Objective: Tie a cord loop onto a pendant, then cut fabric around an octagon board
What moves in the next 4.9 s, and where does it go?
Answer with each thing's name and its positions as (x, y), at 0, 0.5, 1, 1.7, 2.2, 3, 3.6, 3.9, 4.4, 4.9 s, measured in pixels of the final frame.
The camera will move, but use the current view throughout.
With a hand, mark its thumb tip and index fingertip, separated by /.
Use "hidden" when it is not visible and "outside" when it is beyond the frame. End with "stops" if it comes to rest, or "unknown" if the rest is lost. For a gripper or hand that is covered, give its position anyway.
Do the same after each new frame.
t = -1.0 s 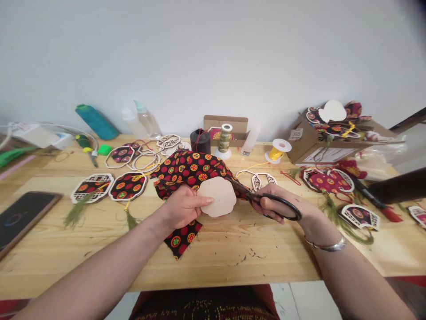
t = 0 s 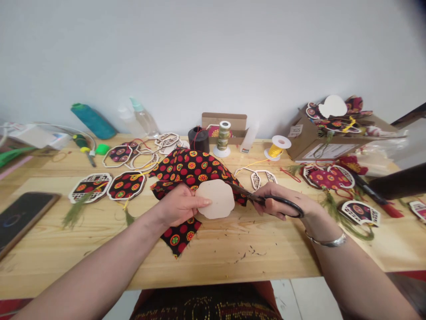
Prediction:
left hand: (216, 202)/(218, 199) (216, 202)/(217, 199) (217, 199)/(218, 194) (217, 200)/(218, 197) (220, 202)/(218, 202) (220, 203)/(215, 205) (218, 203)/(219, 201) (217, 204)/(217, 204) (219, 207)/(218, 207) (219, 210)/(220, 210)
right hand: (259, 206)/(264, 215) (263, 207)/(268, 215) (257, 206)/(270, 210) (261, 200)/(260, 208) (256, 203)/(260, 214) (254, 207)/(268, 212) (255, 206)/(266, 214) (256, 200)/(265, 209) (258, 212)/(278, 204) (258, 212)/(280, 204)

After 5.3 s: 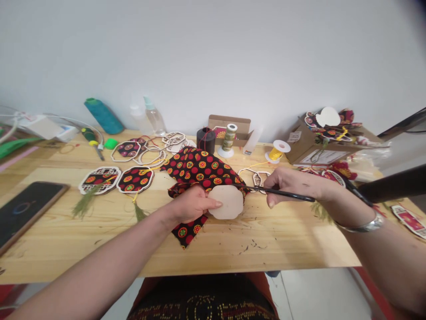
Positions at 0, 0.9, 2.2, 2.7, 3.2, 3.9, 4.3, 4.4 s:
pale octagonal wooden board: (226, 202) (226, 203) (226, 205) (226, 206) (226, 208) (226, 210) (226, 213) (226, 214)
black scissors: (274, 191) (272, 191) (265, 192) stops
left hand: (226, 206)/(224, 209) (225, 207)/(220, 212) (227, 210)/(222, 213) (228, 212)/(226, 213) (228, 213)/(225, 213) (226, 215)/(221, 218) (227, 218)/(214, 222) (226, 218)/(214, 222)
right hand: (264, 206)/(283, 201) (262, 207)/(282, 196) (254, 208)/(274, 197) (251, 207)/(270, 199) (252, 211)/(270, 198) (248, 207)/(269, 196) (251, 207)/(271, 194) (253, 209)/(272, 195)

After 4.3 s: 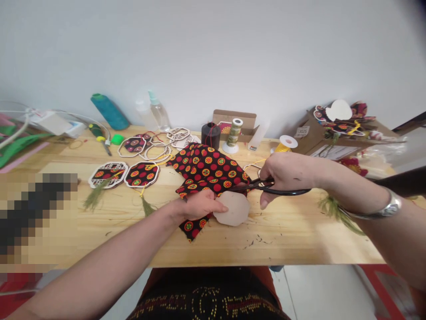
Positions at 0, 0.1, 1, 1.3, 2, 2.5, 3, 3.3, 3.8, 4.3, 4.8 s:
pale octagonal wooden board: (232, 208) (232, 208) (231, 201) (231, 203) (231, 204) (232, 205) (230, 203) (230, 198) (233, 194) stops
black scissors: (268, 188) (270, 188) (276, 172) (281, 174) stops
left hand: (233, 213)/(220, 216) (232, 213)/(220, 217) (228, 202)/(233, 198) (231, 205)/(236, 200) (231, 208)/(231, 209) (230, 209)/(226, 215) (231, 207)/(237, 198) (228, 195)/(234, 190) (222, 177)/(227, 186) (221, 172)/(236, 186) (230, 198)/(236, 188)
right hand: (258, 202)/(278, 190) (260, 204)/(279, 190) (279, 173)/(278, 170) (233, 193)/(234, 193) (234, 199)/(234, 192) (228, 198)/(228, 198) (228, 193)/(224, 193) (231, 187)/(227, 186) (234, 184)/(231, 182) stops

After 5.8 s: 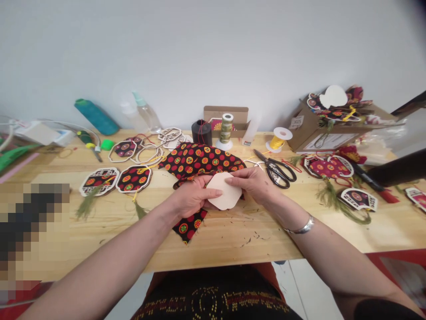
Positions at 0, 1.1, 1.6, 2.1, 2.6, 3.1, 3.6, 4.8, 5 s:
pale octagonal wooden board: (224, 190) (222, 190) (221, 189) (221, 192) (226, 205) (226, 208) (227, 208) (227, 201) (226, 200)
black scissors: (275, 168) (271, 165) (275, 158) (264, 187) (262, 192) (260, 195) (262, 194) (267, 189) (266, 191)
left hand: (226, 193)/(228, 181) (226, 191)/(226, 179) (227, 190)/(224, 175) (223, 192)/(222, 176) (228, 206)/(234, 186) (227, 208)/(236, 193) (226, 208)/(233, 191) (229, 203)/(233, 191) (227, 204)/(232, 192)
right hand: (225, 181)/(223, 178) (283, 174)/(278, 171) (266, 177)/(269, 167) (256, 203)/(268, 192) (254, 206)/(261, 198) (254, 204)/(255, 204) (254, 207)/(262, 206) (262, 202)/(263, 201) (261, 206)/(262, 201)

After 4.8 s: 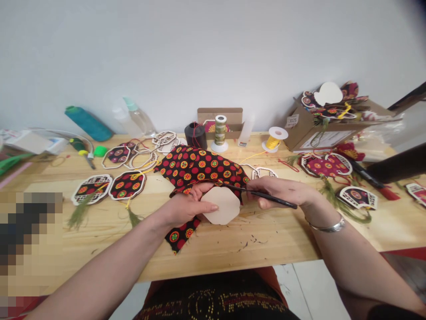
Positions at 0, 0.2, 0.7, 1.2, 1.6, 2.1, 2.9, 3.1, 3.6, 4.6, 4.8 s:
pale octagonal wooden board: (221, 205) (220, 204) (215, 202) (215, 200) (215, 200) (215, 201) (217, 203) (218, 203) (216, 200) (213, 192) (212, 190)
black scissors: (258, 194) (258, 195) (253, 192) (251, 192) (251, 192) (251, 191) (249, 193) (247, 193) (256, 178) (239, 168) (228, 172)
black fabric with red and yellow circles: (196, 172) (195, 171) (191, 170) (192, 169) (192, 170) (192, 170) (193, 171) (193, 171) (182, 168) stops
left hand: (223, 208)/(228, 195) (221, 209)/(226, 196) (218, 206)/(225, 193) (217, 206)/(226, 193) (217, 206)/(225, 193) (217, 204)/(224, 194) (219, 206)/(227, 196) (219, 208)/(227, 197) (218, 205)/(224, 193) (213, 195)/(219, 179) (213, 194)/(218, 177)
right hand: (255, 207)/(258, 204) (255, 211)/(257, 204) (241, 207)/(256, 200) (243, 207)/(254, 202) (244, 204)/(253, 201) (246, 201)/(249, 201) (241, 208)/(254, 198) (238, 205)/(251, 198) (241, 183)/(257, 185) (237, 176)/(246, 174) (234, 182)/(235, 176)

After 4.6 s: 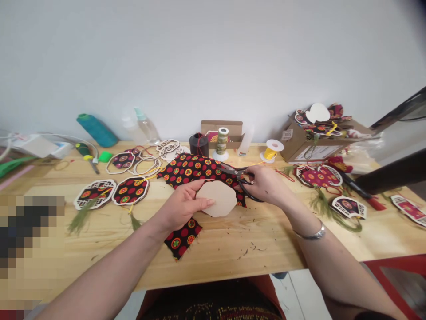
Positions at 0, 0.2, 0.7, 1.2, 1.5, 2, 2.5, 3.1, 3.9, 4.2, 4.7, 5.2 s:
black scissors: (240, 177) (230, 180) (223, 179) stops
left hand: (218, 201)/(222, 186) (218, 200)/(221, 185) (219, 203)/(222, 185) (220, 202)/(225, 184) (222, 205)/(227, 186) (221, 204)/(226, 184) (198, 175)/(217, 186) (213, 183)/(216, 182) (223, 202)/(220, 184) stops
right hand: (238, 184)/(247, 183) (235, 190)/(236, 184) (228, 201)/(220, 187) (225, 195)/(234, 199) (224, 196)/(229, 202) (224, 196)/(229, 204) (226, 187)/(223, 190) (226, 186)/(224, 189) (222, 191)/(220, 197) stops

